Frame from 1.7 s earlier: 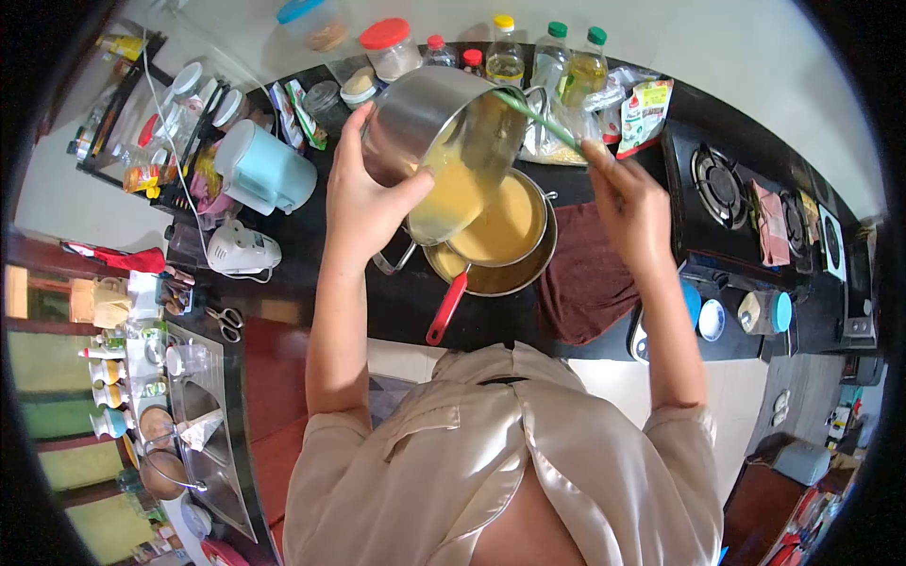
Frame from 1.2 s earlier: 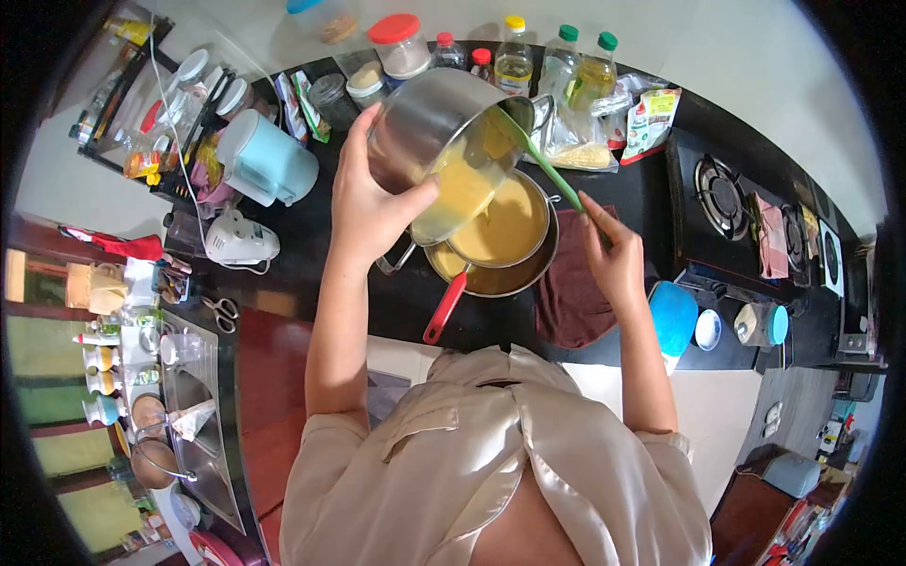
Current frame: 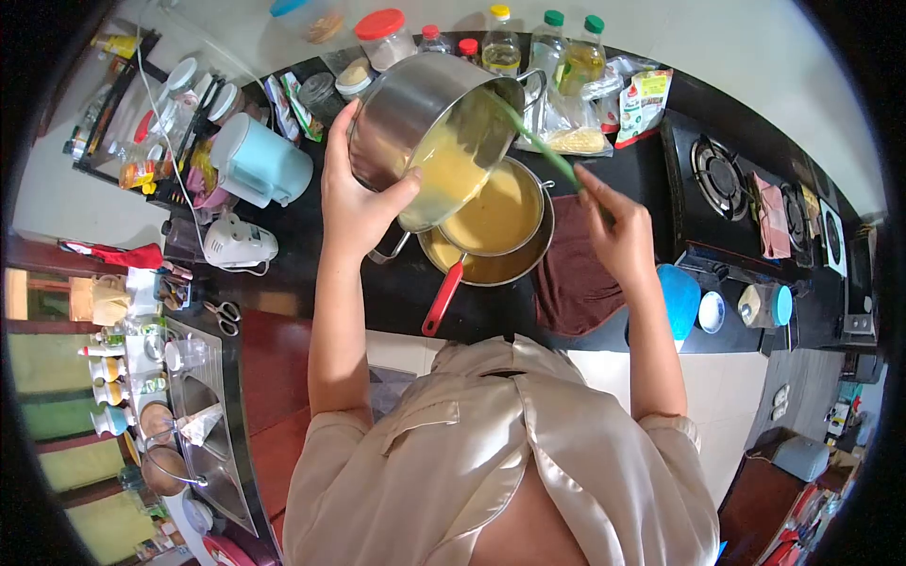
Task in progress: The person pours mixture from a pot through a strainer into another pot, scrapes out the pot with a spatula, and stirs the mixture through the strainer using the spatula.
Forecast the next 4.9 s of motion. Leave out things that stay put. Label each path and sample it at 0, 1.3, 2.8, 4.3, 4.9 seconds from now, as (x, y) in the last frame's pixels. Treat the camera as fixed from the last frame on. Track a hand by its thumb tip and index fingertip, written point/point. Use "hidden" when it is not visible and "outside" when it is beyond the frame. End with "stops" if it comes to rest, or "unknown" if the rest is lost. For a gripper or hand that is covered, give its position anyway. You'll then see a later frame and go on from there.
steel pot with two loop handles: (433, 134) (458, 130) (459, 137) (476, 135) (468, 128)
green silicone spatula: (545, 150) (556, 114) (536, 162) (487, 213) (489, 246)
left hand: (417, 173)/(362, 106) (425, 149)/(383, 84) (432, 166)/(381, 93) (446, 173)/(400, 93) (446, 165)/(388, 90)
right hand: (579, 205)/(575, 181) (586, 130)/(578, 120) (582, 187)/(559, 189) (533, 246)/(530, 231) (546, 280)/(541, 262)

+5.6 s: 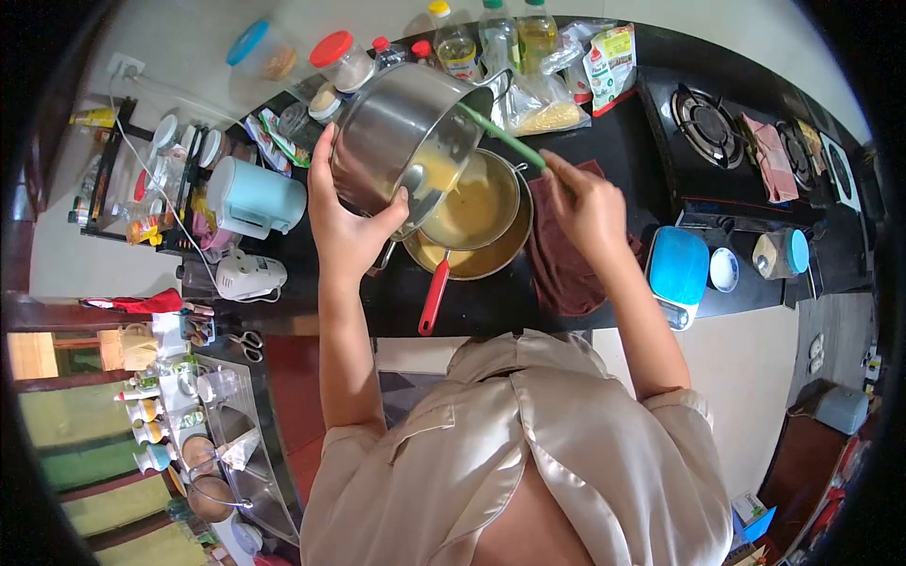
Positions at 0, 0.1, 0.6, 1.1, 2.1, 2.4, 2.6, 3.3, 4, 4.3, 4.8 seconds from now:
steel pot with two loop handles: (409, 144) (408, 142) (396, 143) (407, 133) (422, 140) (389, 150) (379, 156) (393, 132) (363, 126) (351, 140) (377, 138)
green silicone spatula: (512, 144) (491, 177) (513, 153) (490, 169) (485, 171) (516, 193) (525, 176) (521, 177) (521, 202) (500, 161) (359, 121)
left hand: (401, 193)/(333, 128) (397, 192)/(328, 129) (384, 191)/(317, 131) (395, 187)/(329, 122) (407, 192)/(357, 117) (368, 190)/(314, 135) (353, 193)/(302, 140) (367, 168)/(314, 118) (325, 158)/(291, 147) (301, 177)/(294, 168) (311, 176)/(315, 157)
right hand: (545, 183)/(544, 165) (536, 198)/(535, 184) (557, 202)/(554, 190) (535, 192)/(533, 179) (537, 193)/(533, 186) (581, 203)/(571, 189) (584, 192)/(579, 184) (569, 192)/(565, 183) (570, 214)/(568, 211) (563, 169)/(557, 187) (395, 104)/(404, 96)

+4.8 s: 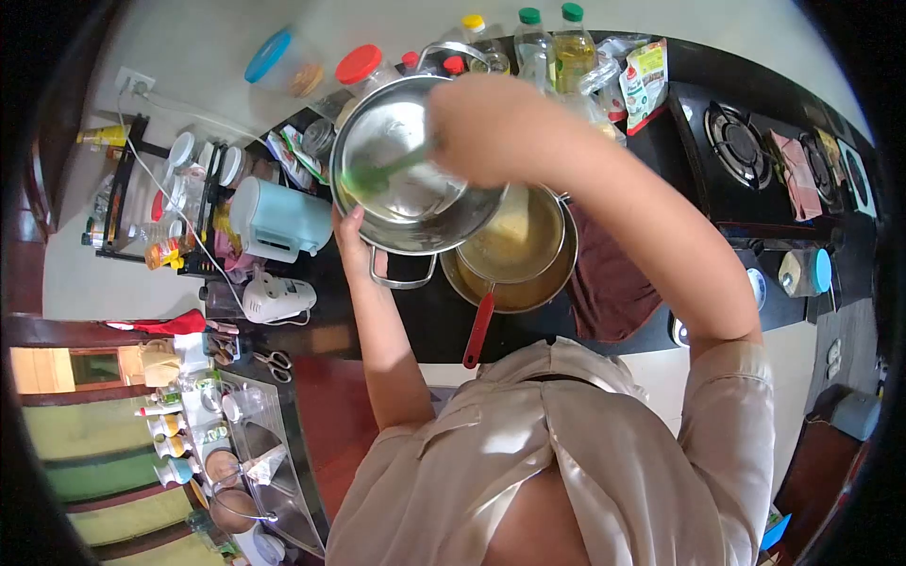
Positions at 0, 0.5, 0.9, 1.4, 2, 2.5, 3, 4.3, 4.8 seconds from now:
steel pot with two loop handles: (418, 166) (438, 164) (447, 183) (452, 184) (440, 172) (443, 167) (449, 171) (465, 162) (481, 160)
green silicone spatula: (411, 158) (424, 159) (436, 160) (468, 182) (483, 91) (477, 196) (534, 109) (527, 254) (514, 247)
left hand: (349, 208)/(350, 184) (360, 204)/(364, 176) (356, 209)/(376, 180) (373, 205)/(374, 169) (387, 195)/(357, 159) (402, 188)/(362, 151) (420, 190)/(366, 146) (451, 203)/(384, 144) (469, 204)/(404, 140)
right hand: (452, 142)/(459, 131) (445, 218)/(438, 207) (481, 139)/(452, 120) (507, 155)/(493, 136) (511, 95)/(508, 85) (523, 162)/(522, 154) (575, 118)/(574, 115) (569, 283)/(561, 264) (557, 277)/(554, 262)

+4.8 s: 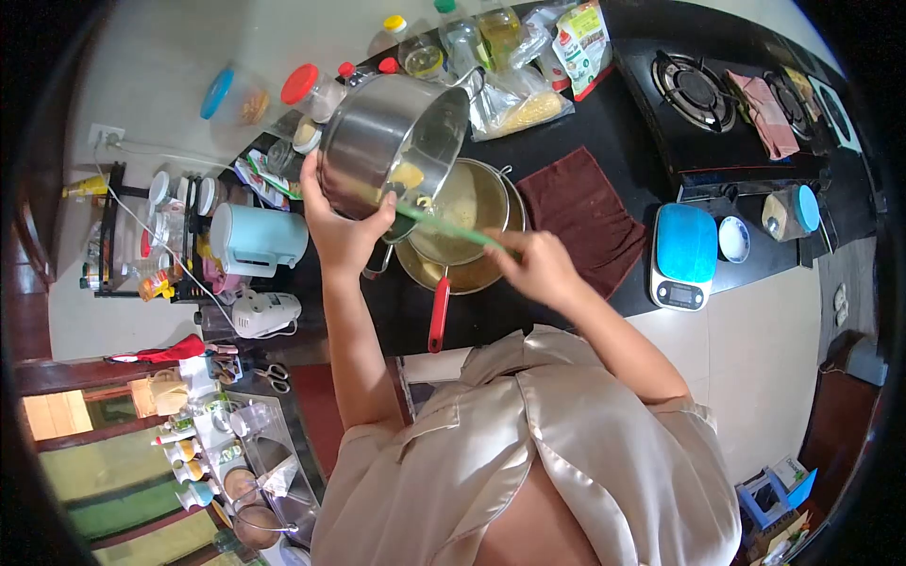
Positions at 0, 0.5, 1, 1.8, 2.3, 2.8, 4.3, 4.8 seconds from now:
steel pot with two loop handles: (394, 151) (384, 160) (372, 171) (385, 160) (385, 156) (389, 164) (387, 171) (366, 180)
green silicone spatula: (447, 228) (466, 174) (478, 178) (462, 229) (453, 235) (459, 200) (483, 206) (502, 190)
left hand: (389, 193)/(321, 149) (390, 199)/(316, 158) (378, 209)/(303, 170) (391, 211)/(314, 165) (387, 206)/(309, 161) (390, 214)/(318, 162) (385, 211)/(319, 161) (342, 213)/(290, 179)
right hand: (495, 250)/(493, 236) (508, 201)/(507, 184) (535, 199)/(532, 184) (507, 252)/(501, 236) (493, 265)/(487, 248) (508, 218)/(502, 202) (530, 212)/(528, 206) (557, 190)/(553, 182)

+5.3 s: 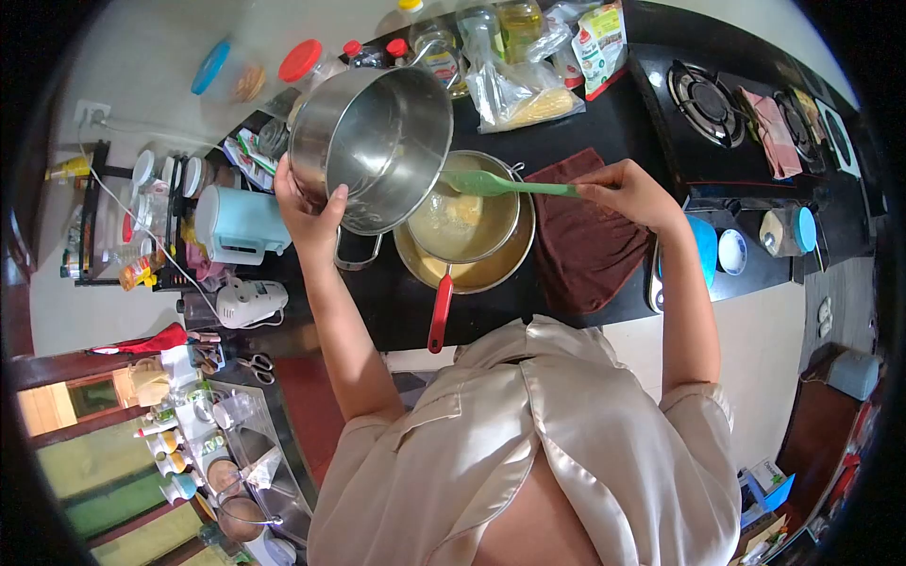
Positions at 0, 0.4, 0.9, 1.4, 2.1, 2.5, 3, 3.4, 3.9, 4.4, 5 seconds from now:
steel pot with two loop handles: (371, 149) (382, 135) (367, 137) (354, 172) (371, 180) (372, 179) (376, 168) (384, 167) (392, 166) (394, 166) (401, 161)
green silicone spatula: (524, 187) (505, 213) (505, 221) (462, 154) (414, 165) (366, 179) (412, 93) (443, 86) (451, 162) (459, 211) (482, 199)
left hand: (345, 186)/(288, 153) (355, 175)/(298, 146) (346, 176)/(290, 156) (309, 216)/(279, 206) (294, 229)/(298, 201) (310, 230)/(296, 193) (343, 204)/(289, 173) (361, 198)/(301, 160) (381, 202)/(312, 155) (391, 210)/(314, 159) (402, 216)/(320, 160)
right hand: (579, 194)/(573, 190) (557, 214)/(550, 206) (559, 231)/(553, 218) (532, 169)/(531, 176) (390, 144)/(388, 129) (434, 168)/(442, 154) (470, 95)/(475, 91) (499, 98)/(506, 91) (506, 163)/(516, 155) (504, 234)/(503, 219) (526, 232)/(517, 213)

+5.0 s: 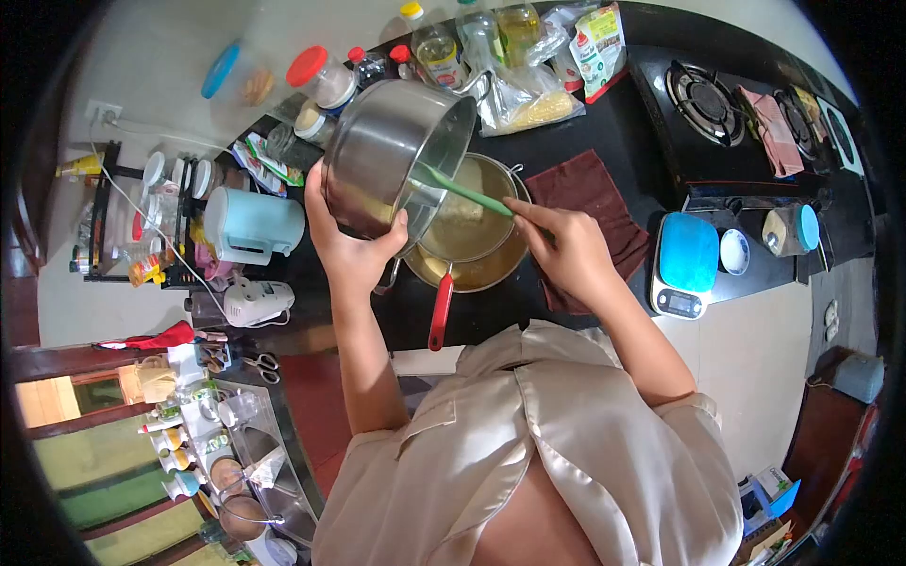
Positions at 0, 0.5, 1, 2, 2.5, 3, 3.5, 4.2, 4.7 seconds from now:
steel pot with two loop handles: (399, 161) (402, 161) (414, 165) (363, 154) (351, 157) (350, 198) (601, 294) (596, 226) (561, 217)
green silicone spatula: (478, 198) (473, 191) (478, 207) (504, 212) (497, 220) (522, 200) (516, 124) (522, 201) (480, 220)
left hand: (401, 213)/(323, 160) (396, 212)/(322, 153) (407, 213)/(343, 147) (360, 187)/(303, 161) (350, 196)/(291, 185) (324, 249)/(292, 253) (552, 299)/(499, 277) (560, 235)/(562, 229) (421, 296)/(457, 305)
right hand: (521, 229)/(512, 211) (519, 216)/(506, 197) (530, 216)/(524, 206) (566, 213)/(557, 211) (553, 216)/(545, 216) (568, 198)/(567, 194) (562, 98)/(568, 115) (547, 208)/(539, 188) (502, 232)/(498, 221)

